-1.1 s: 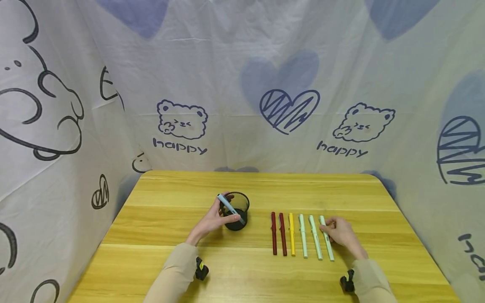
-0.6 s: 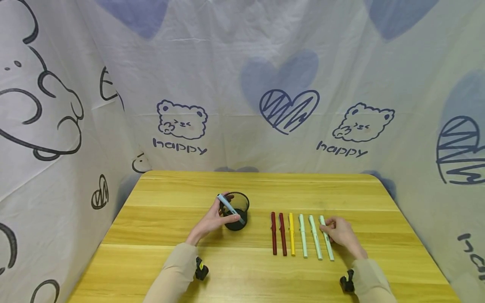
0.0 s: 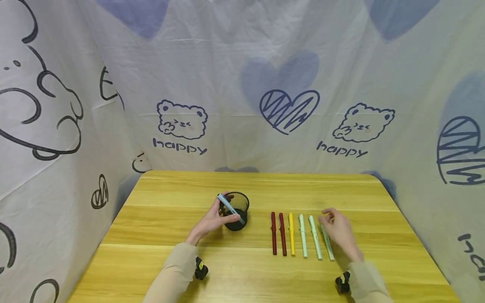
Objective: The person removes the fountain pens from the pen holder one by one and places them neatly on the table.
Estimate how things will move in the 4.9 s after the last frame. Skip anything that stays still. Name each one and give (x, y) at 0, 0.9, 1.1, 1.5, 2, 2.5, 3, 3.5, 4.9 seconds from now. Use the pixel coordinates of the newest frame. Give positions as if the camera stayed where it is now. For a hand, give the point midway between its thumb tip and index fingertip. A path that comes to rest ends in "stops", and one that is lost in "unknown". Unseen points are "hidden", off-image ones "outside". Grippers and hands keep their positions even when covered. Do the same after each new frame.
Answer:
light blue fountain pen: (230, 208) (230, 208) (230, 208) (231, 208) (232, 208) (233, 204) (242, 196) (257, 192) (331, 224)
right hand: (314, 211) (234, 199) (230, 200) (226, 200) (226, 199) (229, 195) (239, 185) (256, 181) (326, 208)

